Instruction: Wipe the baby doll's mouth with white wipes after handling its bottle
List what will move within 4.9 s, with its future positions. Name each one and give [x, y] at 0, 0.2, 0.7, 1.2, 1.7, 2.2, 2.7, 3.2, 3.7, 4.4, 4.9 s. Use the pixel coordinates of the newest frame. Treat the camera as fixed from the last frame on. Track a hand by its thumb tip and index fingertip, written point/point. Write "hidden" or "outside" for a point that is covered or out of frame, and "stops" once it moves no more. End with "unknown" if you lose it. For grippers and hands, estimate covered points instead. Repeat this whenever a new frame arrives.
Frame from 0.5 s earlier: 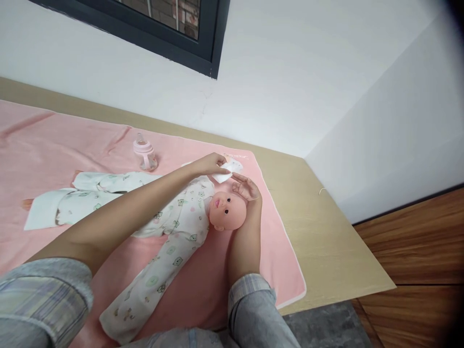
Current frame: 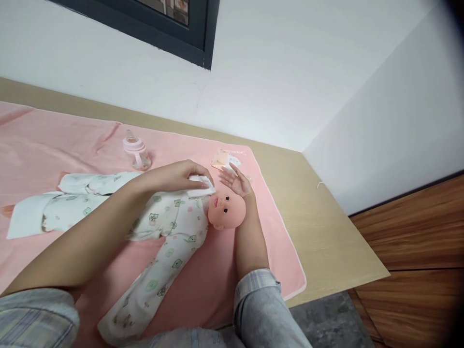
white folded wipe: [202, 188] [201, 193] [207, 201] [207, 201] [208, 194] [212, 192] [214, 197] [214, 202] [212, 205] [208, 199] [210, 192]
left hand: [208, 186]/[211, 188] [207, 196]/[208, 197] [209, 202]/[212, 205] [203, 200]/[211, 203] [207, 194]/[212, 197] [208, 191]/[215, 193] [213, 196]/[217, 199] [208, 201]/[218, 204] [206, 204]/[212, 209] [207, 199]/[209, 202] [209, 192]/[213, 194]
right hand: [235, 171]/[229, 165] [234, 171]/[227, 165] [228, 172]/[223, 167] stops

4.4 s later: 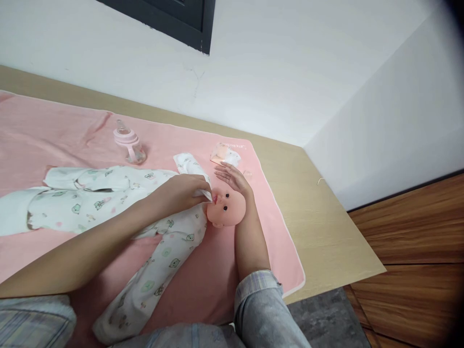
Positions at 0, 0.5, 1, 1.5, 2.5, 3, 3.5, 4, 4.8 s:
white folded wipe: [207, 195] [209, 188] [213, 193] [214, 193] [220, 155] [228, 166] stops
pink baby bottle: [130, 144] [130, 144] [130, 144] [130, 144] [130, 144] [130, 144] [130, 144] [126, 145] [129, 130]
left hand: [205, 196]/[208, 199] [207, 189]/[212, 191] [210, 193]/[217, 196] [211, 193]/[215, 196] [191, 160]/[183, 134] [120, 119]/[108, 99] unknown
right hand: [226, 168]/[221, 164] [225, 168]/[221, 164] [225, 168]/[221, 163] [226, 168]/[222, 164] [232, 159]/[226, 159] [234, 170]/[231, 168] [256, 166]/[255, 162] [245, 179]/[251, 167] unknown

